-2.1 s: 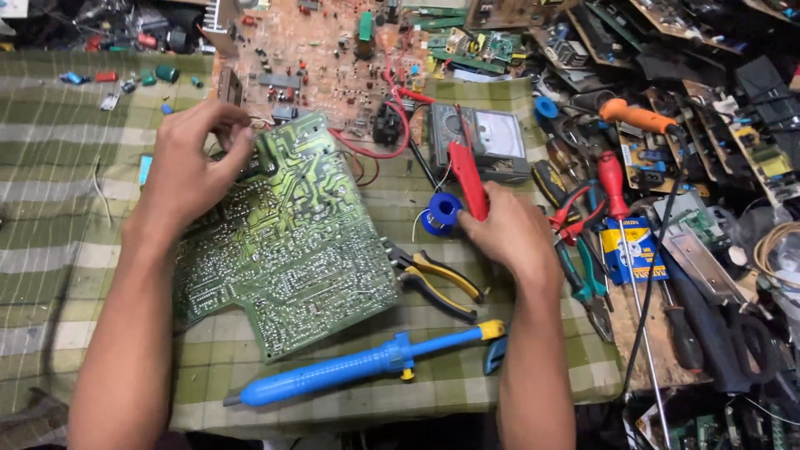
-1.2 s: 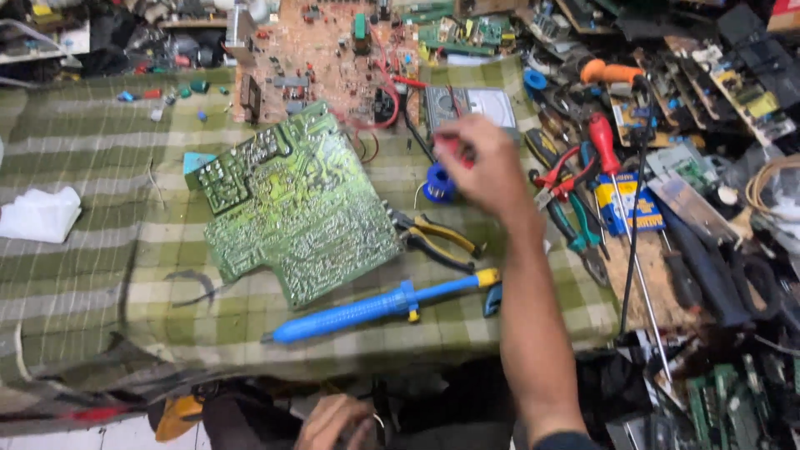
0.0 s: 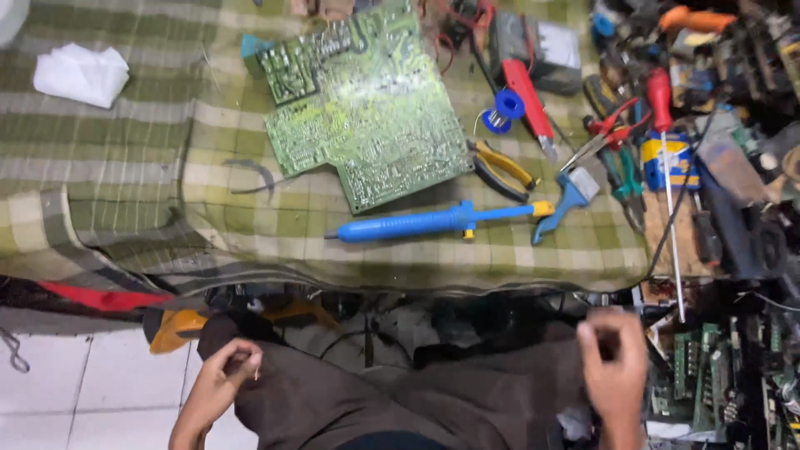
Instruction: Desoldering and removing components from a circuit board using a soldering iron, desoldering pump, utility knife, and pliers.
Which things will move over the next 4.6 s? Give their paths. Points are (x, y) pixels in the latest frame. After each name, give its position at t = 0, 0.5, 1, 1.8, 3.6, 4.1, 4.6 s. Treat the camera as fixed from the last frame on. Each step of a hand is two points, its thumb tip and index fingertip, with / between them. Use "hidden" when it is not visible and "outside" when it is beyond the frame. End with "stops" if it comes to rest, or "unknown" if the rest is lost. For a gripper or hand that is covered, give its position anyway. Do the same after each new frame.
short thin white wire: (256, 371) (295, 332) (429, 262) hidden hidden hidden hidden
left hand: (258, 355)/(259, 358) (286, 338)/(289, 335) (417, 262)/(414, 264) (312, 138)/(310, 135) (304, 142)/(301, 135) stops
right hand: (582, 326)/(584, 328) (538, 319)/(539, 280) (460, 244)/(450, 241) (549, 297)/(567, 282) unknown

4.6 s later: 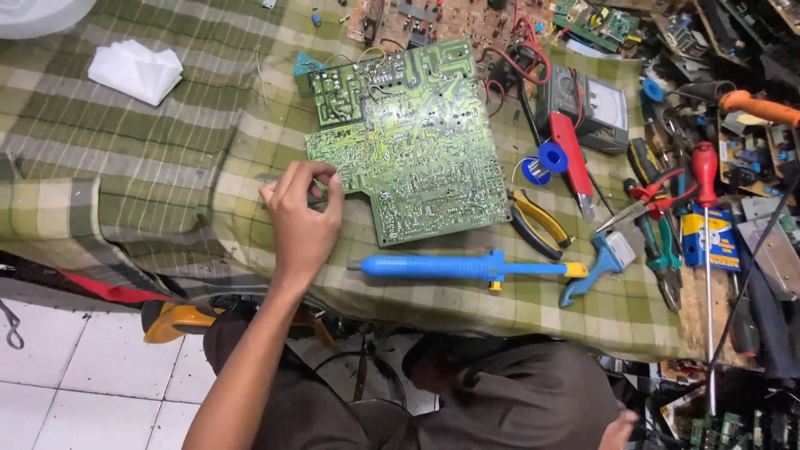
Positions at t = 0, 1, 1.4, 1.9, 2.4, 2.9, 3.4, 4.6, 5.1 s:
yellow and black cutting pliers: (535, 222) (535, 222) (535, 222) (535, 222) (535, 222) (535, 222) (535, 222) (464, 247) (457, 256)
short thin white wire: hidden (364, 175) (369, 174) (371, 173) (362, 179) (432, 267) (418, 315) (382, 250) (394, 233)
left hand: (337, 176)/(336, 173) (359, 184)/(357, 183) (362, 184)/(360, 182) (366, 183)/(362, 180) (357, 187)/(355, 182) (435, 274)/(434, 269) (398, 321)/(403, 321) (378, 255)/(379, 262) (385, 241)/(385, 251)

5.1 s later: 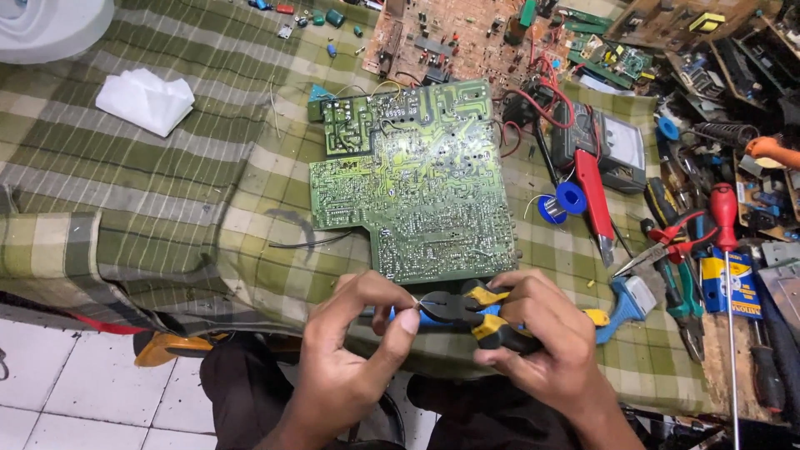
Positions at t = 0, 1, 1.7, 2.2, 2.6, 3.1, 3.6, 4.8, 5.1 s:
yellow and black cutting pliers: (479, 315) (479, 323) (469, 317) (469, 336) (567, 283) (615, 290) (546, 327) (479, 341) (478, 339)
short thin white wire: (420, 304) (417, 296) (405, 299) (404, 316) (412, 328) (427, 330) (420, 332) (421, 357) (420, 355)
left hand: (410, 314)/(409, 323) (412, 309)/(410, 316) (399, 310)/(401, 315) (397, 330)/(399, 334) (408, 341)/(415, 335) (422, 344)/(425, 337) (415, 347)/(417, 341) (411, 366)/(414, 362) (410, 365)/(413, 363)
right hand: (477, 362)/(504, 330) (496, 351)/(489, 335) (474, 347)/(485, 336) (493, 364)/(486, 347) (595, 316)/(570, 294) (632, 327)/(595, 281) (506, 350)/(522, 319) (455, 354)/(495, 353) (455, 354)/(487, 350)

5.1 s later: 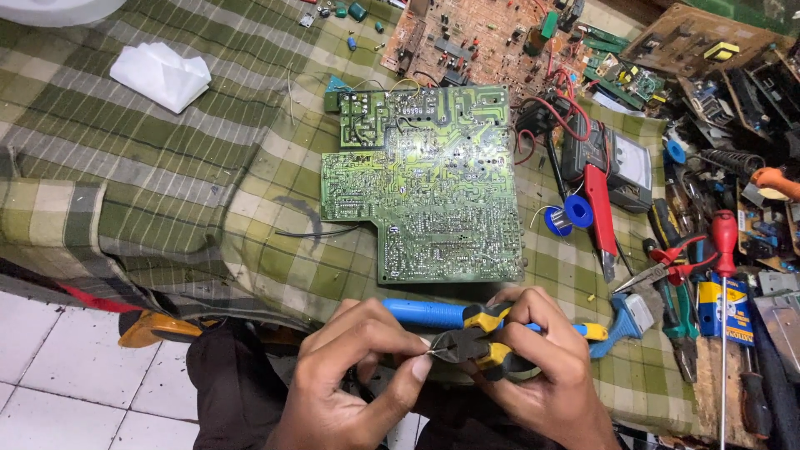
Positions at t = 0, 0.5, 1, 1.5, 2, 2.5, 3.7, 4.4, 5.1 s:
short thin white wire: (432, 350) (428, 346) (423, 344) (413, 335) (419, 342) (430, 348) (413, 330) (426, 336) (427, 331)
left hand: (423, 359)/(425, 358) (420, 353)/(418, 354) (416, 352)/(416, 354) (406, 344)/(406, 349) (414, 352)/(410, 359) (424, 358)/(422, 363) (408, 337)/(402, 337) (421, 342)/(412, 339) (421, 337)/(416, 335)
right hand: (461, 353)/(493, 352) (459, 349)/(498, 353) (460, 351)/(496, 355) (469, 352)/(506, 359) (465, 353)/(481, 308) (471, 350)/(487, 327) (471, 338)/(500, 353) (468, 345)/(495, 357) (473, 346)/(498, 357)

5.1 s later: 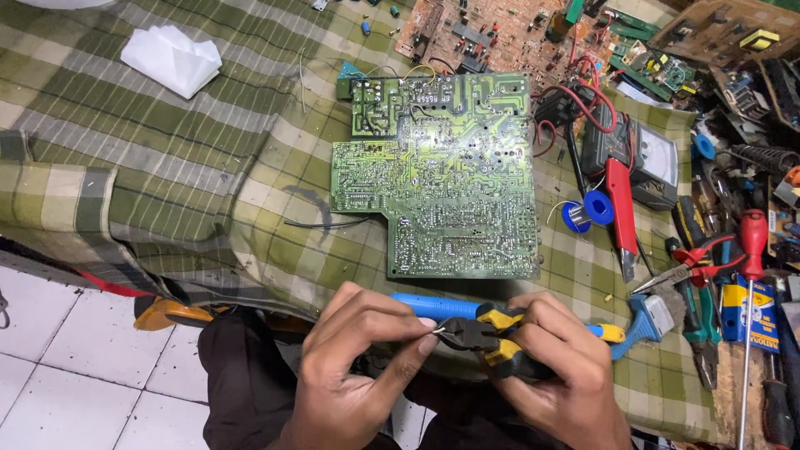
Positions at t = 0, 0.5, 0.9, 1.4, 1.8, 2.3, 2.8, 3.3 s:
yellow and black cutting pliers: (495, 337) (503, 350) (510, 364) (510, 360) (509, 351) (508, 361) (500, 355) (503, 338)
short thin white wire: (439, 330) (446, 346) (454, 365) (450, 368) (451, 358) (455, 360) (446, 363) (444, 328)
left hand: (432, 336)/(427, 334) (439, 352)/(434, 346) (446, 371)/(440, 366) (437, 367)/(436, 368) (441, 358)/(440, 359) (446, 361)/(444, 361) (437, 364)/(435, 364) (436, 337)/(437, 342)
right hand: (487, 346)/(512, 359) (490, 361)/(518, 303) (493, 361)/(511, 337) (494, 361)/(533, 363) (497, 348)/(534, 360) (495, 352)/(544, 371) (480, 352)/(527, 364) (506, 337)/(537, 352)

